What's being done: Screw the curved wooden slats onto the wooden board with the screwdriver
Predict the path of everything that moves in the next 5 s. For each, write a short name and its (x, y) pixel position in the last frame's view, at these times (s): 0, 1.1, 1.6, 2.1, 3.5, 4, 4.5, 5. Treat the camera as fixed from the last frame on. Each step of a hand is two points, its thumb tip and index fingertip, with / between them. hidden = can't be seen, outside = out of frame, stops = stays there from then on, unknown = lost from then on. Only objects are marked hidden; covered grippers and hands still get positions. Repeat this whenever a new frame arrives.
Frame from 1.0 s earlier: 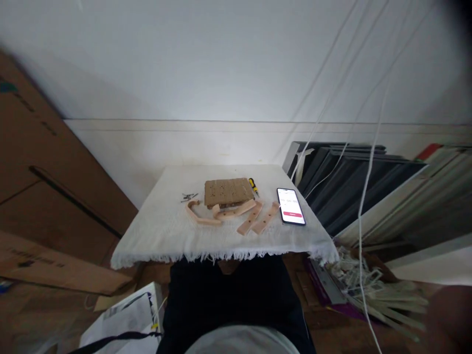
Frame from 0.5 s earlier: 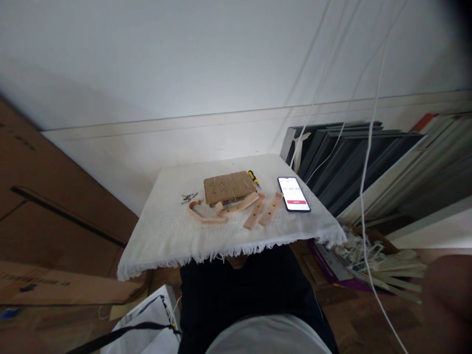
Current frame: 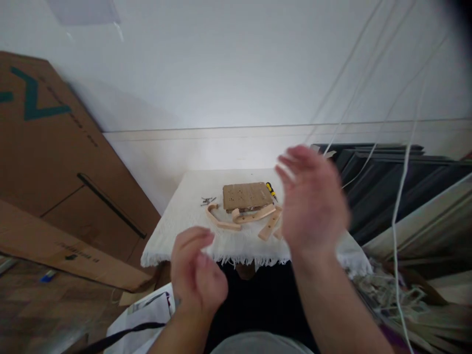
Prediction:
curved wooden slat: (220, 222) (220, 222) (239, 225) (221, 215) (203, 189) (202, 189) (200, 193) (198, 195)
curved wooden slat: (254, 215) (254, 215) (256, 216) (236, 206) (204, 175) (208, 176) stops
pair of curved wooden slats: (273, 226) (273, 226) (275, 230) (269, 212) hidden (228, 176) stops
right hand: (296, 172)/(279, 159) (288, 202)/(287, 197) (279, 209)/(278, 207) (272, 192)/(273, 189) unknown

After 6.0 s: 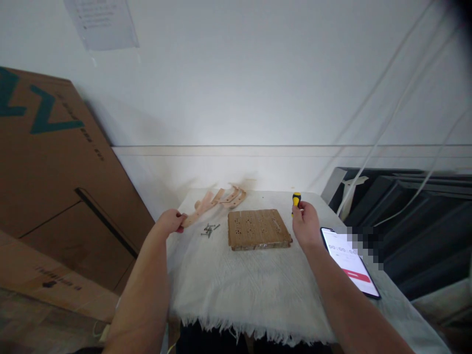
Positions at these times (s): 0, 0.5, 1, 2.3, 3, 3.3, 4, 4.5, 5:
curved wooden slat: (196, 214) (220, 208) (235, 225) (243, 240) stops
yellow and black screwdriver: (296, 202) (288, 213) (287, 214) (294, 221) (280, 209) (272, 208) (265, 214) stops
brown wooden board: (258, 229) (258, 229) (258, 229) (273, 242) (265, 242) stops
small metal screw: hidden hidden hidden hidden hidden hidden (223, 220) (240, 223) (244, 227)
left hand: (187, 217)/(186, 224) (216, 203)/(216, 202) (231, 207)/(234, 202) (241, 226)/(243, 218) (212, 218)/(213, 220) (217, 225)/(217, 227) (231, 218)/(232, 223) (241, 224)/(242, 224) (243, 227)/(243, 228)
right hand: (295, 204)/(295, 203) (289, 207)/(280, 212) (287, 207)/(279, 213) (293, 215)/(292, 221) (284, 205)/(280, 208) (278, 208)/(275, 212) (272, 213)/(272, 210) stops

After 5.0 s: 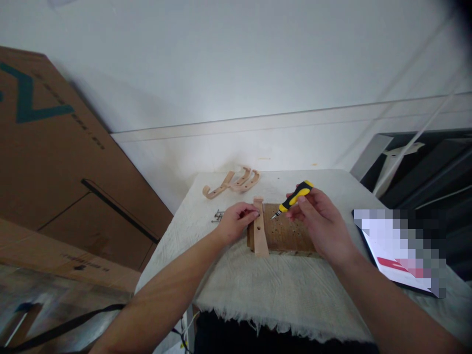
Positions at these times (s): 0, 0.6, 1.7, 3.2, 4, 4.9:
yellow and black screwdriver: (293, 199) (292, 194) (259, 188) (263, 194) (264, 194) (270, 187)
right hand: (298, 196)/(295, 194) (295, 191)/(291, 186) (261, 186)/(247, 183) (265, 200)/(259, 200) (263, 199)/(259, 197) (272, 193)/(268, 189)

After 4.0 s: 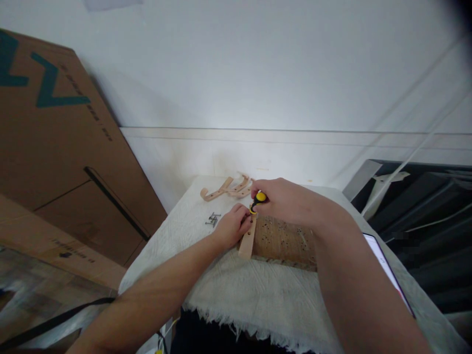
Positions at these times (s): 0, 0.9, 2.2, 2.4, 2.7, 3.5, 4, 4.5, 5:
right hand: (257, 206)/(253, 203) (266, 201)/(262, 197) (256, 186)/(247, 184) (251, 188)/(249, 190) (253, 189)/(251, 193) (261, 188)/(256, 190) (259, 187)/(256, 190) (254, 191)/(251, 193) (246, 195)/(245, 196)

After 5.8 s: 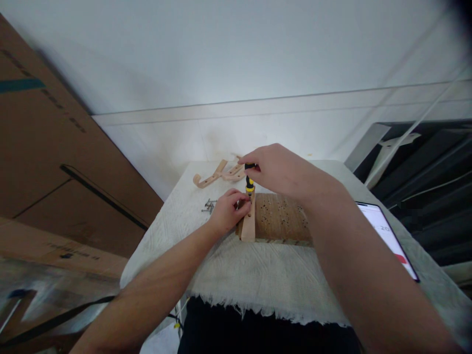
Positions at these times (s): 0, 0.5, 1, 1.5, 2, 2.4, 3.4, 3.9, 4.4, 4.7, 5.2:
left hand: (249, 203)/(250, 203) (249, 204)/(250, 204) (249, 204)/(252, 202) (249, 204)/(252, 202) (249, 204)/(251, 203) (248, 203)/(251, 203) (247, 203)/(249, 204) (247, 201)/(253, 199) (247, 199)/(250, 195) stops
right hand: (249, 170)/(239, 173) (238, 175)/(233, 177) (251, 171)/(253, 173) (243, 170)/(250, 172) (247, 165)/(243, 167) (241, 168)/(247, 170) (240, 172)/(242, 168) (249, 175)/(245, 172) (251, 177)/(246, 178) (251, 175)/(246, 176) (250, 177)/(251, 179)

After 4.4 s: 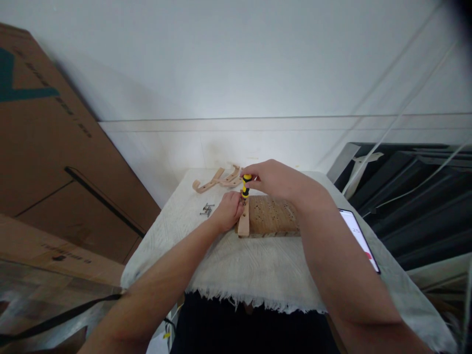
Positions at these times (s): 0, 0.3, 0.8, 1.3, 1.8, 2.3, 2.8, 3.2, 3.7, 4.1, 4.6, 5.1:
right hand: (247, 183)/(242, 184) (247, 182)/(242, 183) (246, 183)/(246, 185) (248, 184)/(248, 185) (248, 183)/(251, 185) (249, 179)/(243, 180) (242, 176)/(246, 180) (244, 173)/(240, 172) (244, 172)/(247, 176) stops

